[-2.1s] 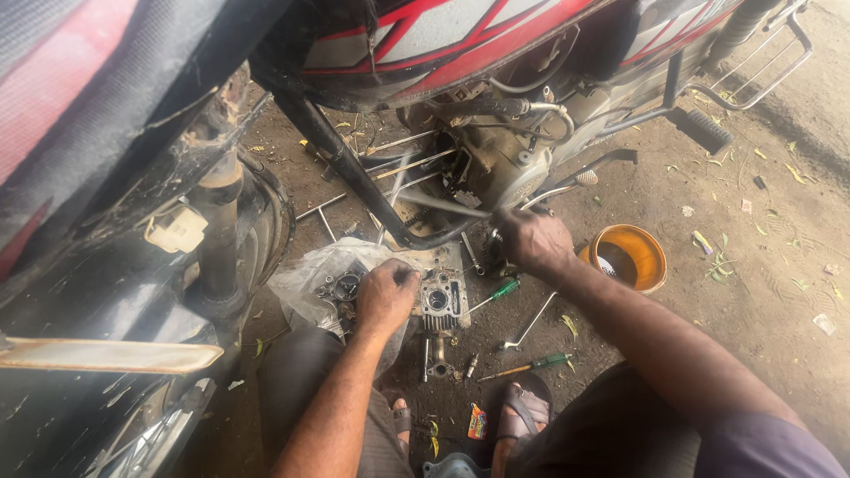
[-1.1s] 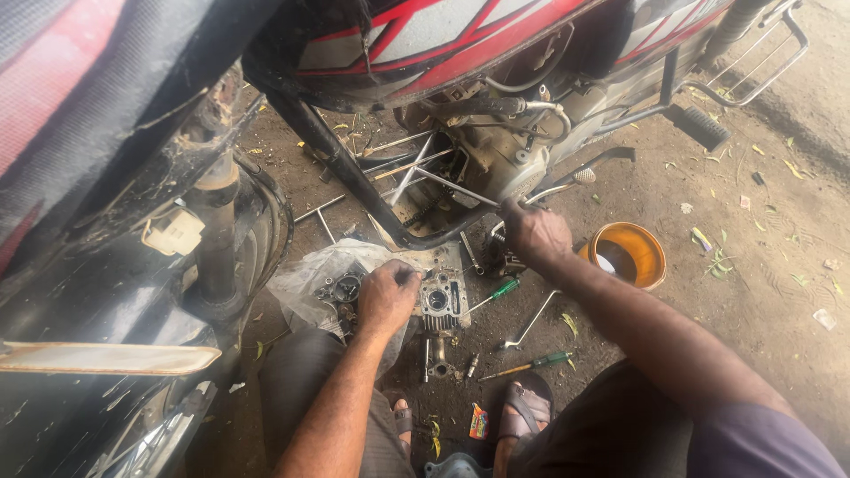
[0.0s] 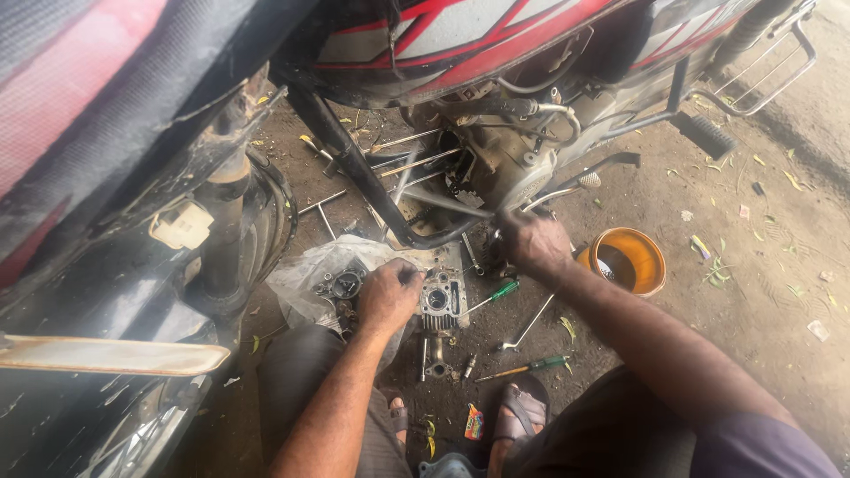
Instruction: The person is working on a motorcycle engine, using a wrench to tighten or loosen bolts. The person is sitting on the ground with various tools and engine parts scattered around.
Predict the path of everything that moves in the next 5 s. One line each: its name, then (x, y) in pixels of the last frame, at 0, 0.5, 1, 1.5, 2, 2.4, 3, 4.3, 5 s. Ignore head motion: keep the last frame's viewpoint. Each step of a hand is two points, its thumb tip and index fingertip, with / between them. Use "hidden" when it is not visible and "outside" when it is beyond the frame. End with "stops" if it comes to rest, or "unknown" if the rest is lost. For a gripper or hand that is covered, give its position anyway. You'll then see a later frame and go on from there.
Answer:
metal T-handle socket wrench: (446, 202) (439, 208) (450, 196) (431, 188) (448, 178) (435, 189) (450, 176) stops
right hand: (503, 223)/(499, 219) (500, 227)/(503, 227) (511, 213)/(507, 219) (491, 208)/(484, 203) (506, 206)/(502, 205) (499, 209)/(494, 206) (511, 198)/(503, 195) (514, 203)/(502, 196) (516, 197)/(513, 212)

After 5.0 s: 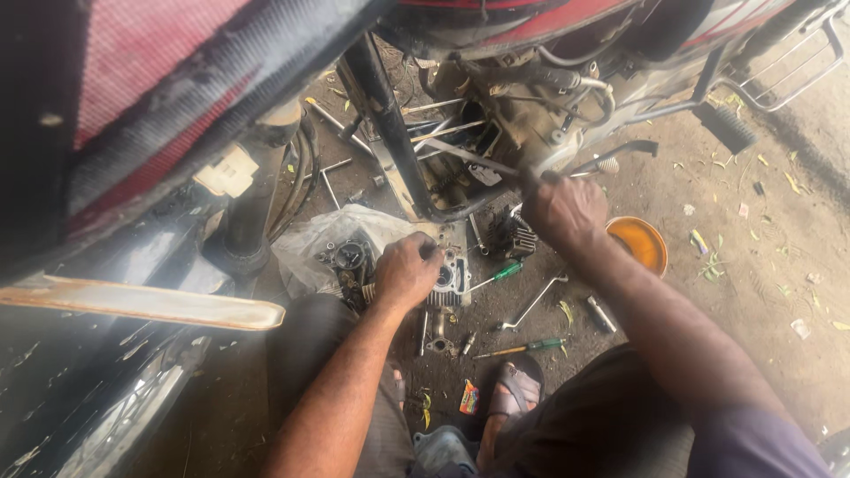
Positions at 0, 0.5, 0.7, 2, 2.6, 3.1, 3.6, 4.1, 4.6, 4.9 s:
metal T-handle socket wrench: (470, 157) (474, 156) (479, 153) (490, 175) (491, 157) (500, 158) (504, 151) stops
right hand: (537, 177)/(531, 193) (543, 171)/(529, 173) (538, 173)/(536, 188) (536, 186)/(538, 192) (549, 181)/(550, 189) (558, 178)/(563, 187) stops

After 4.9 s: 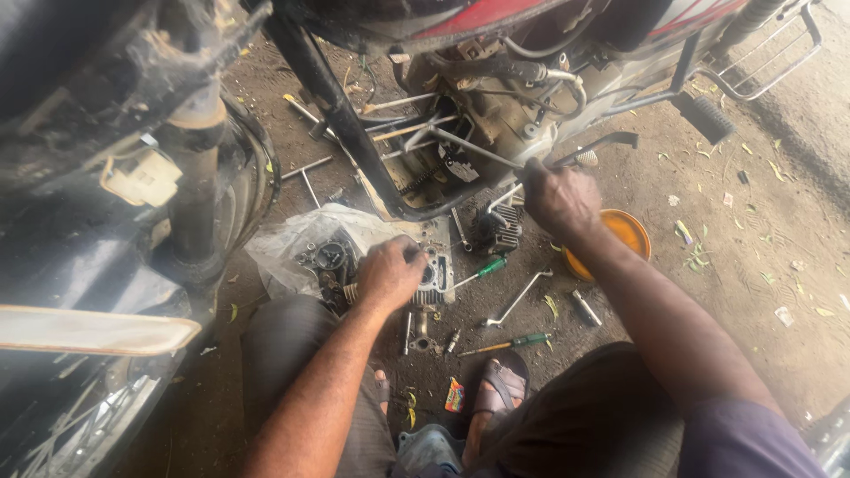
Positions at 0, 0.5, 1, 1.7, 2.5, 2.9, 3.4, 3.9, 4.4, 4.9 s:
metal T-handle socket wrench: (475, 149) (474, 153) (466, 156) (471, 156) (458, 167) (460, 159) (460, 160) (462, 160) (472, 152) (474, 153)

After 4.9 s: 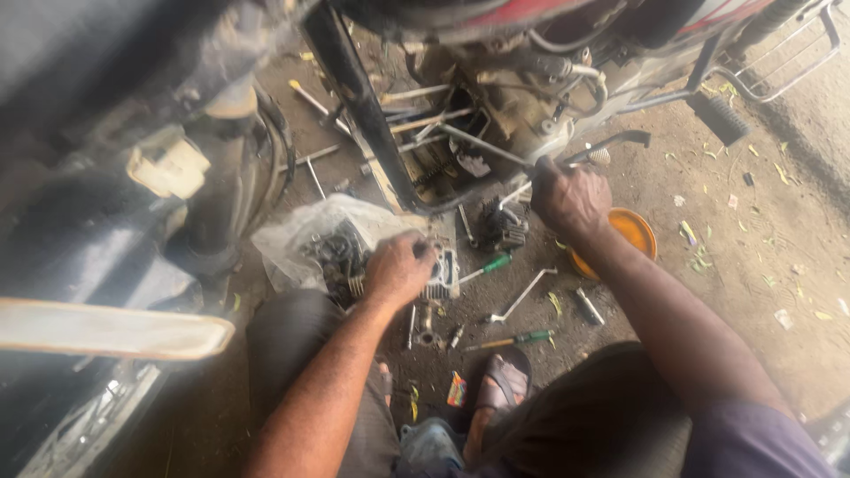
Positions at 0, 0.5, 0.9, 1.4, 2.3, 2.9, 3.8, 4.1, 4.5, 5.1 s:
metal T-handle socket wrench: (485, 145) (479, 149) (469, 147) (467, 144) (460, 144) (473, 148) (468, 148) (480, 142) (457, 156) (442, 181)
left hand: (434, 251)/(427, 248) (435, 252)/(429, 249) (438, 250)/(430, 248) (439, 252)/(432, 249) (440, 252)/(434, 247) (440, 252)/(433, 251) (441, 254)/(435, 252) (440, 254)/(434, 252) (441, 256)/(436, 254) (445, 105)/(435, 106)
right hand: (540, 166)/(545, 182) (539, 170)/(543, 181) (530, 167)/(533, 183) (519, 167)/(521, 192) (518, 158)/(522, 175) (539, 164)/(546, 190) (539, 165)/(535, 179) (542, 168)/(548, 191) (516, 175)/(515, 182) (462, 212)/(466, 232)

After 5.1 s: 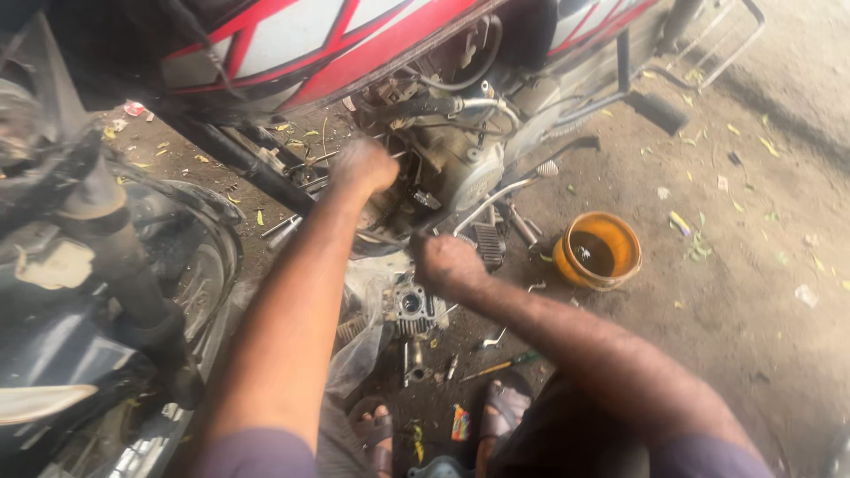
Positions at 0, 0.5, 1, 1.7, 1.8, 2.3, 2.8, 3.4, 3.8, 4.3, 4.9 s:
left hand: (384, 161)/(380, 163) (396, 160)/(390, 155) (382, 144)/(377, 131) (383, 153)/(380, 153) (383, 154)/(380, 154) (383, 153)/(385, 150) (380, 149)/(382, 147) (382, 148)/(384, 148) stops
right hand: (418, 250)/(431, 266) (426, 246)/(425, 246) (431, 252)/(431, 255) (433, 252)/(437, 258) (438, 252)/(441, 255) (441, 249)/(442, 250) (441, 254)/(443, 246) (439, 254)/(444, 253) (442, 253)/(440, 247) stops

